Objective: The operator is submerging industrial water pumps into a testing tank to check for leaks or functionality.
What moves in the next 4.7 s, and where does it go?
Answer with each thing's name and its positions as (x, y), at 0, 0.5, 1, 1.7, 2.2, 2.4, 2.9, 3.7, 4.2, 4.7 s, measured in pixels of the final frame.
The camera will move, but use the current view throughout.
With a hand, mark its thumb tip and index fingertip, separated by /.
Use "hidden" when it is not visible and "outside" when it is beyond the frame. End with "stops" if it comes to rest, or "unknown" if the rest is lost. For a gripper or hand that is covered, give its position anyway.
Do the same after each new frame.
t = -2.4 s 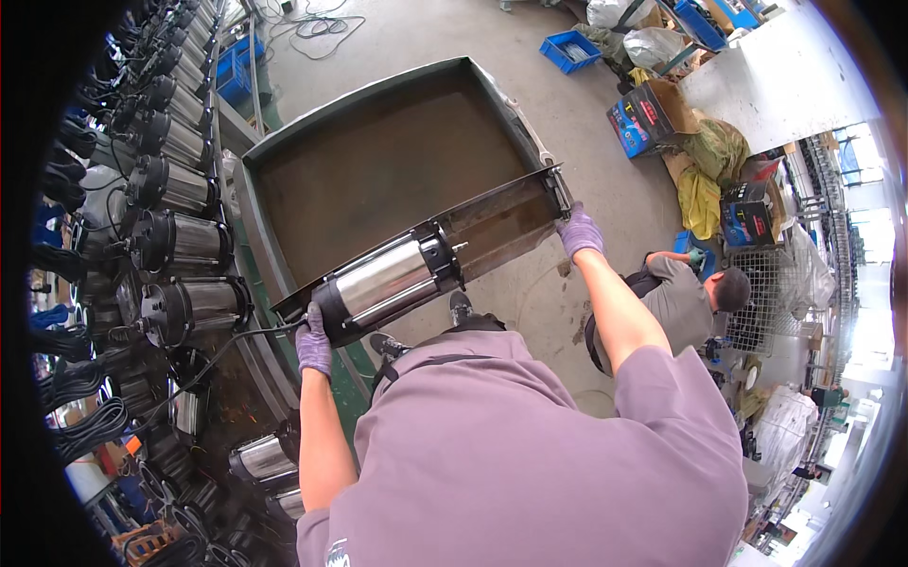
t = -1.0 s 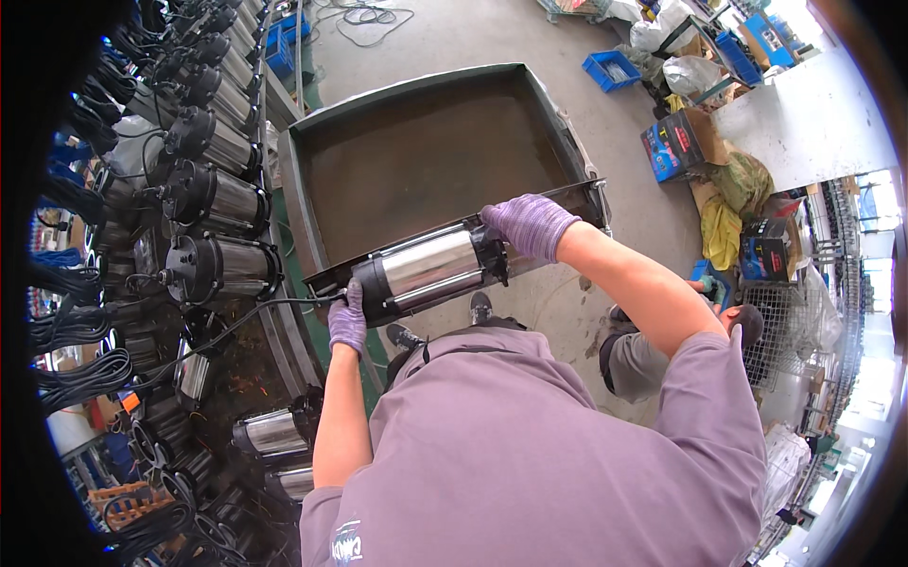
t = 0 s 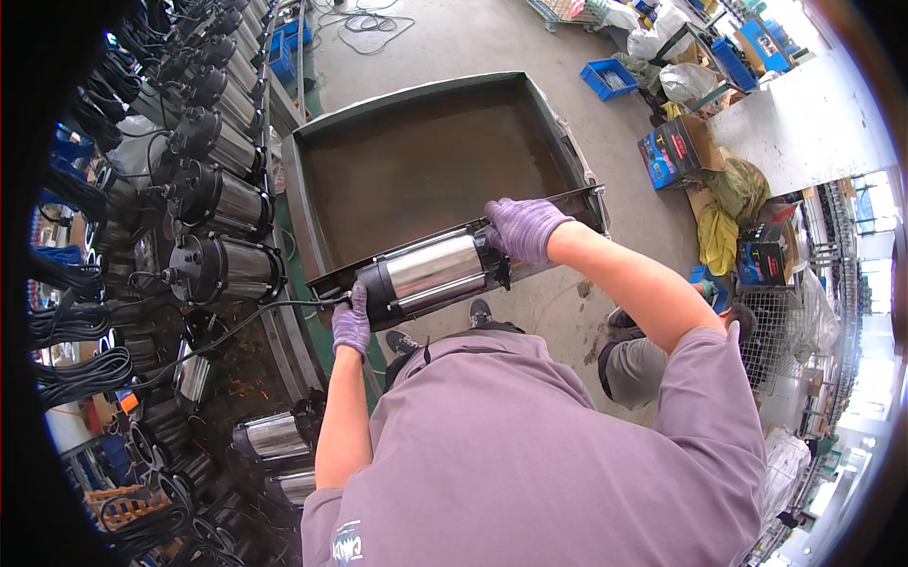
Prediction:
right hand: (489, 226)/(500, 224) (490, 229)/(500, 217) (497, 232)/(508, 227) (486, 230)/(497, 219) (488, 230)/(495, 216) (491, 235)/(502, 226) (492, 240)/(503, 231) (492, 249)/(484, 236) (494, 243)/(497, 240) (501, 256)/(503, 226)

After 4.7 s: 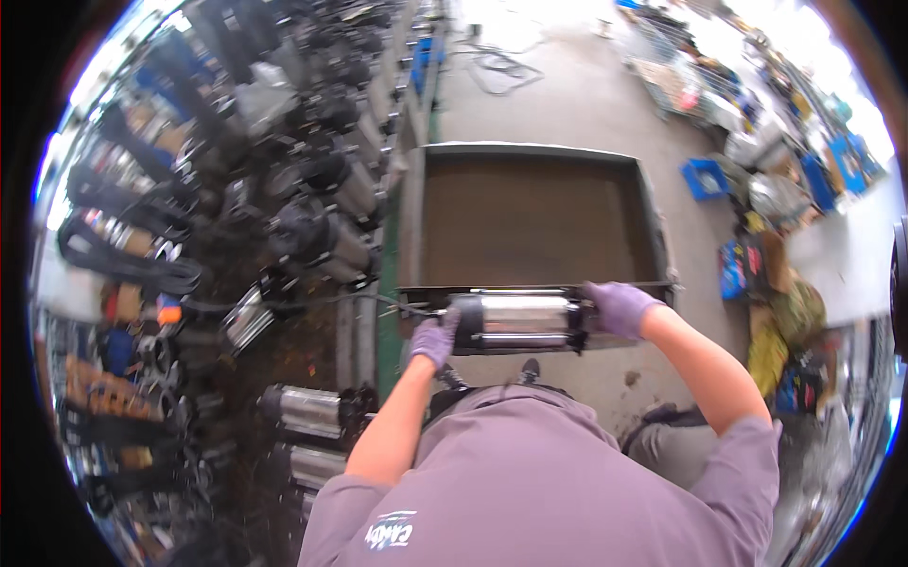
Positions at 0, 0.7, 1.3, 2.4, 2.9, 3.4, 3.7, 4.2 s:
steel and black submersible pump: (519, 320) (519, 319) (519, 320) (521, 322) (508, 323) (498, 323) (498, 322) (517, 321)
air hose with metal nozzle: (676, 311) (676, 311) (676, 311) (676, 311) (676, 311) (667, 307) (670, 287) hidden
left hand: (457, 307)/(441, 323) (462, 307)/(449, 324) (462, 307)/(450, 323) (462, 309)/(447, 327) (446, 308)/(436, 327) (436, 305)/(428, 323) (438, 305)/(425, 330) (447, 307)/(433, 332)
right hand: (585, 323)/(593, 298) (580, 301)/(584, 290) (582, 308)/(580, 295) (579, 308)/(592, 302) (606, 310)/(613, 299) (661, 312)/(675, 318) (661, 281)/(668, 278) (586, 303)/(592, 297)

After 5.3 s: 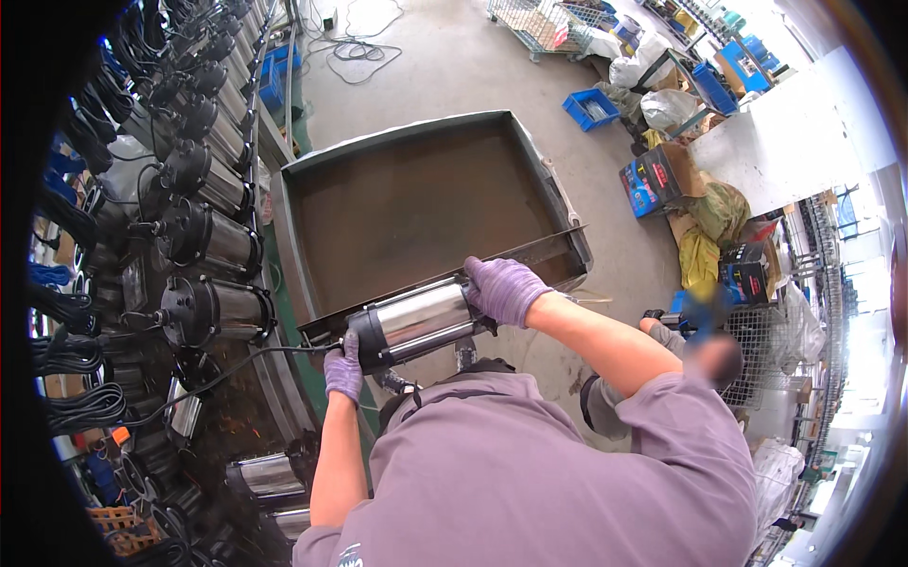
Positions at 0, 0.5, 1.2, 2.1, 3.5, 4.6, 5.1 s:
left hand: (353, 329)/(352, 355) (343, 327)/(346, 349) (326, 323)/(343, 344) (354, 361)/(352, 337) (322, 321)/(325, 320) (332, 324)/(337, 317) (334, 326)/(332, 326)
right hand: (475, 284)/(479, 275) (569, 274)/(569, 268) (518, 241)/(524, 251) (484, 310)/(488, 301) (482, 271)/(487, 269) stops

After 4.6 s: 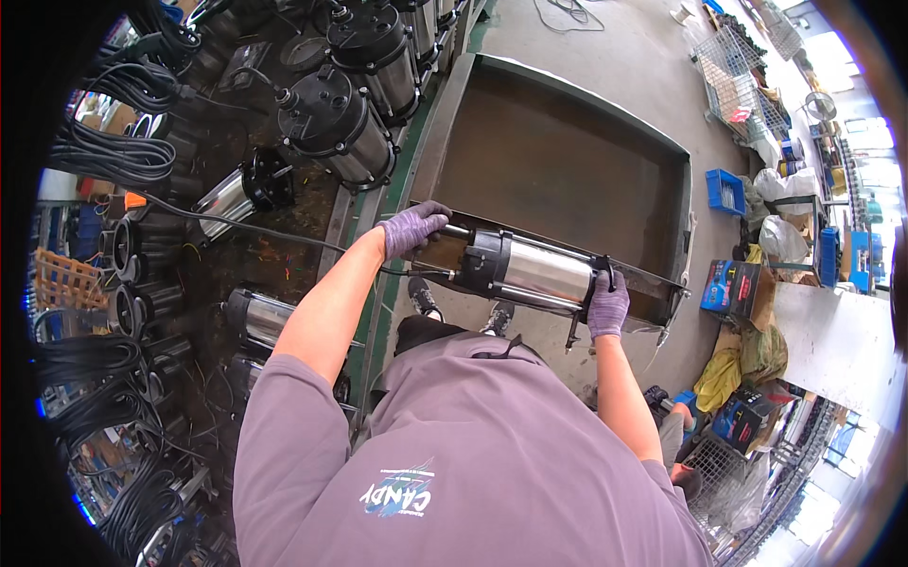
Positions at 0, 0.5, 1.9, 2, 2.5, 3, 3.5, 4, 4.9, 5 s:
steel and black submersible pump: (535, 274) (538, 275) (546, 271) (546, 273) (550, 277) (552, 279) (546, 277) (549, 277) stops
left hand: (445, 220)/(449, 217) (445, 223)/(439, 222) (443, 227)/(445, 234) (440, 240)/(434, 238) (431, 236)/(428, 234) (442, 219)/(434, 229) (430, 239)/(411, 228) (434, 241)/(416, 225) (442, 228)/(433, 223) (440, 232)/(429, 230)

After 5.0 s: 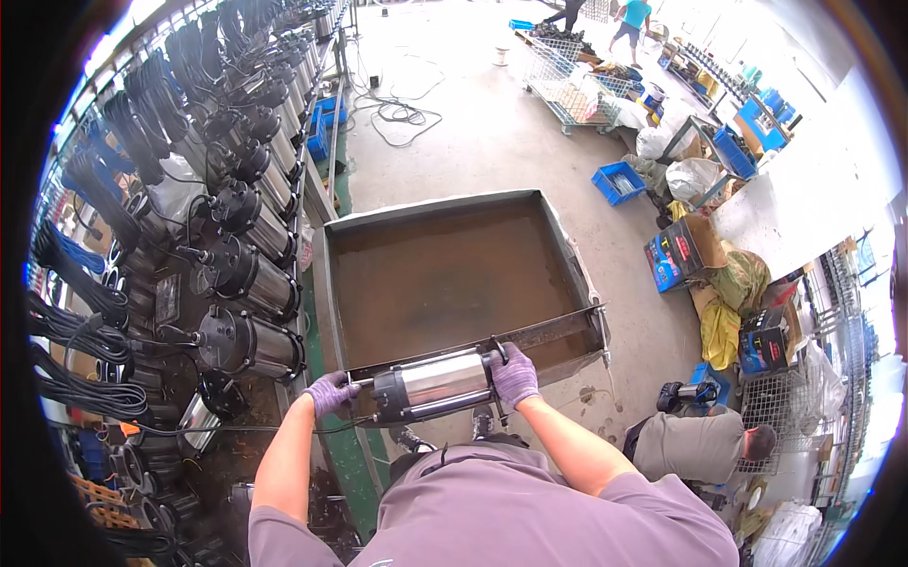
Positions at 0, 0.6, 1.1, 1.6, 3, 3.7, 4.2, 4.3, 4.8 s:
steel and black submersible pump: (436, 387) (439, 382) (460, 378) (460, 378) (435, 386) (439, 385) (436, 384) (435, 387) (451, 381)
air hose with metal nozzle: (603, 329) (603, 329) (603, 331) (547, 344) (333, 432) (340, 430) (329, 425) (321, 421) (491, 396)
left hand: (360, 387)/(355, 388) (355, 397)/(342, 387) (329, 383)/(319, 365) (444, 381)/(424, 347) (327, 376)/(335, 385) (339, 380)/(345, 388) (320, 371)/(327, 381) (305, 363)/(311, 374) (470, 334)/(473, 337)
right hand: (495, 353)/(500, 354) (492, 353)/(497, 351) (593, 341)/(603, 337) (530, 381)/(531, 378) (485, 351)/(487, 346) (491, 350)/(490, 346) (484, 351)/(487, 344) (484, 354)/(486, 343) (496, 428)/(493, 412)

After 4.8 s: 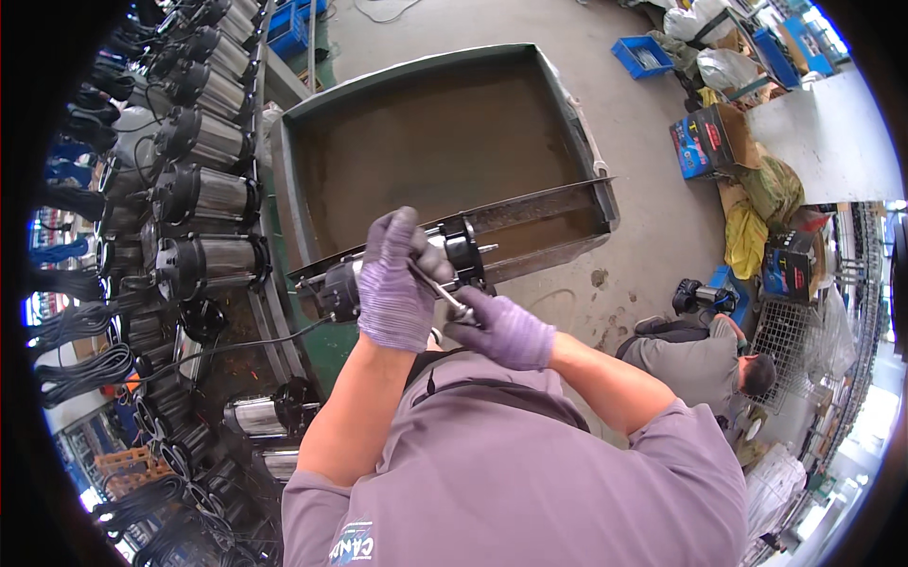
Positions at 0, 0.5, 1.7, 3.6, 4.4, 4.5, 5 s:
steel and black submersible pump: (402, 272) (402, 272) (403, 275) (296, 236) (388, 182) stops
air hose with metal nozzle: (443, 293) (609, 215) (626, 171) stops
coiled black power cable: (85, 376) (85, 376) (83, 429) (234, 356) stops
left hand: (401, 216)/(412, 218) (252, 338)/(250, 324) (87, 428)/(84, 416) (254, 231)/(272, 253) (356, 203)/(355, 220) (355, 204)/(354, 220) (328, 230)/(325, 225)
right hand: (454, 333)/(456, 310) (608, 243)/(616, 235) (503, 271)/(507, 250) (491, 187)/(495, 187) (476, 161)/(489, 150) (473, 164)/(486, 154) (471, 164)/(476, 156)

